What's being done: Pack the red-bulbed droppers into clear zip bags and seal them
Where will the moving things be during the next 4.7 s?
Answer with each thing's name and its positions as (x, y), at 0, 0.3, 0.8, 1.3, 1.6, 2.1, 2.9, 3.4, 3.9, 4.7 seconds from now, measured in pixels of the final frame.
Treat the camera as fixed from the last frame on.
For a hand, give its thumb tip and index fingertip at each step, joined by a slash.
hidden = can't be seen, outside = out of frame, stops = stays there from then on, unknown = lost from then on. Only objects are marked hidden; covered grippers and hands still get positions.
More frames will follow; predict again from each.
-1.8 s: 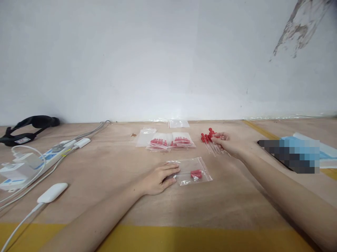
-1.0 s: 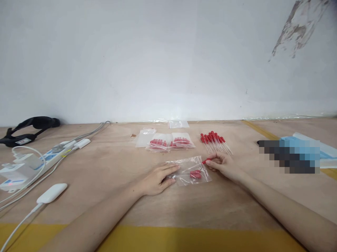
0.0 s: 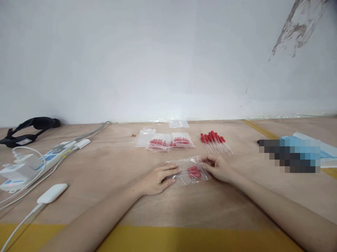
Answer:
red-bulbed dropper: hidden hidden hidden hidden (216, 153) (198, 164) (184, 167) (184, 166) (182, 164) (182, 163)
right hand: (201, 162)/(199, 163) (207, 141)/(208, 142) (204, 139)/(206, 140) unknown

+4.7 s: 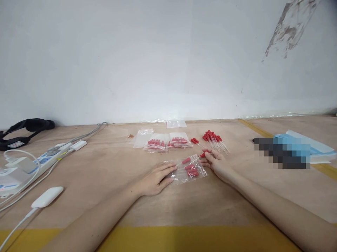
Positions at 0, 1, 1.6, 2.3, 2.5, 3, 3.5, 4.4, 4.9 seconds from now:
clear zip bag: (186, 170) (186, 170) (204, 156) (171, 142) stops
clear zip bag: hidden (143, 138) (143, 138) (140, 140) (129, 151) (164, 196) (191, 168) (191, 166) (191, 165)
red-bulbed dropper: (197, 160) (183, 166) hidden hidden hidden hidden hidden hidden hidden
red-bulbed dropper: (199, 145) (199, 145) (199, 145) (199, 145) (199, 145) (199, 145) (206, 141) (206, 155) (199, 164)
left hand: (172, 179)/(179, 168) (173, 180)/(180, 166) (158, 157)/(159, 148) (140, 151)/(137, 146) (128, 164)/(127, 156) (146, 205)/(157, 198) (178, 170)/(186, 169) (180, 177)/(186, 163) (180, 177)/(185, 161)
right hand: (203, 152)/(203, 151) (196, 157)/(194, 160) (209, 144)/(205, 146) (170, 142)/(172, 143) (186, 148)/(188, 151) (198, 143)/(201, 145) (203, 142)/(202, 140) (208, 151)/(212, 149) (208, 166)/(206, 162)

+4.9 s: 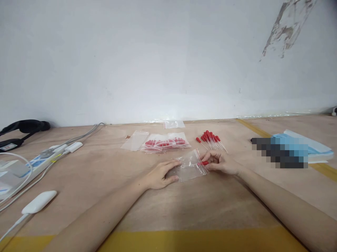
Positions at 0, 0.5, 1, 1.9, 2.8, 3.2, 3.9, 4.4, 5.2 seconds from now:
red-bulbed dropper: (197, 165) (187, 170) (187, 170) (188, 170) (189, 170) hidden hidden hidden hidden
red-bulbed dropper: (202, 143) (202, 143) (201, 143) (207, 154) (186, 167) (186, 167) (187, 168) hidden hidden
red-bulbed dropper: hidden hidden hidden hidden hidden hidden (215, 142) (209, 154) (198, 163)
right hand: (206, 168)/(205, 163) (198, 168)/(193, 170) (200, 144)/(201, 143) (205, 152)/(209, 149) (206, 153)/(206, 154) (207, 137)/(210, 139) (213, 136)/(219, 133) (208, 152)/(212, 150) (203, 164)/(204, 161)

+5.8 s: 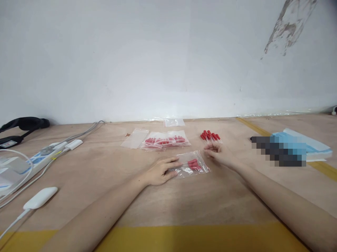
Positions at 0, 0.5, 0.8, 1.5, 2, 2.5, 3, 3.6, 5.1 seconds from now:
red-bulbed dropper: hidden hidden (209, 135) (199, 155) (188, 163) hidden hidden hidden hidden
red-bulbed dropper: hidden hidden hidden hidden hidden (217, 141) (213, 136) (208, 152) (189, 160)
left hand: (177, 173)/(183, 163) (177, 174)/(182, 165) (177, 173)/(182, 162) (177, 173)/(182, 162) (177, 173)/(183, 164) (176, 173)/(177, 169) (177, 173)/(183, 165) (177, 173)/(183, 163) (177, 172)/(181, 156)
right hand: (204, 151)/(206, 150) (205, 137)/(206, 140) (207, 135)/(210, 134) (201, 153)/(203, 151) (196, 157)/(196, 157) (212, 140)/(213, 138) (210, 137)/(215, 129) (206, 150)/(214, 144) (200, 157)/(202, 160)

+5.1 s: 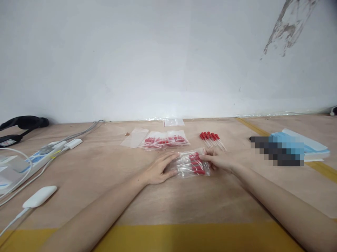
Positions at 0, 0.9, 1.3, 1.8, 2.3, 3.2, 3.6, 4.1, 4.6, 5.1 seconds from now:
clear zip bag: (190, 164) (186, 138) stops
clear zip bag: (135, 138) (136, 137) (131, 127) (191, 166) (191, 167) (191, 166) (191, 166) (191, 166) (195, 168) (195, 167)
red-bulbed dropper: hidden hidden hidden (210, 137) (216, 150) (201, 162) (196, 163) (192, 165) (192, 169) (192, 174)
left hand: (176, 171)/(180, 155) (134, 144)/(133, 142) (125, 133)/(128, 131) (178, 174)/(183, 163) (178, 177)/(183, 164) (178, 177)/(183, 161) (178, 177)/(183, 160) (178, 177)/(183, 160) (178, 177)/(183, 165) (178, 177)/(184, 166)
right hand: (199, 157)/(201, 160) (194, 136)/(194, 139) (211, 140)/(212, 142) (209, 137)/(211, 141) (209, 151)/(220, 143) (206, 163)/(207, 159) (203, 164)/(198, 160) (204, 162)/(202, 161) (202, 161)/(202, 164) (203, 159)/(203, 161)

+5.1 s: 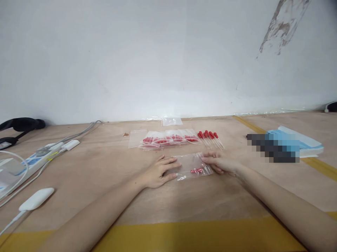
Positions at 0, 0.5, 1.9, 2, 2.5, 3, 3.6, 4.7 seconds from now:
red-bulbed dropper: hidden (220, 140) (197, 167) (193, 168) (191, 169) (190, 170) hidden hidden
red-bulbed dropper: hidden hidden hidden hidden hidden (208, 137) (200, 160) (191, 167)
right hand: (201, 158)/(201, 159) (215, 139)/(217, 141) (205, 165)/(203, 163) (202, 166)/(198, 165) (206, 140)/(209, 139) (202, 135)/(205, 132) (206, 154)/(206, 152) (199, 161)/(198, 162)

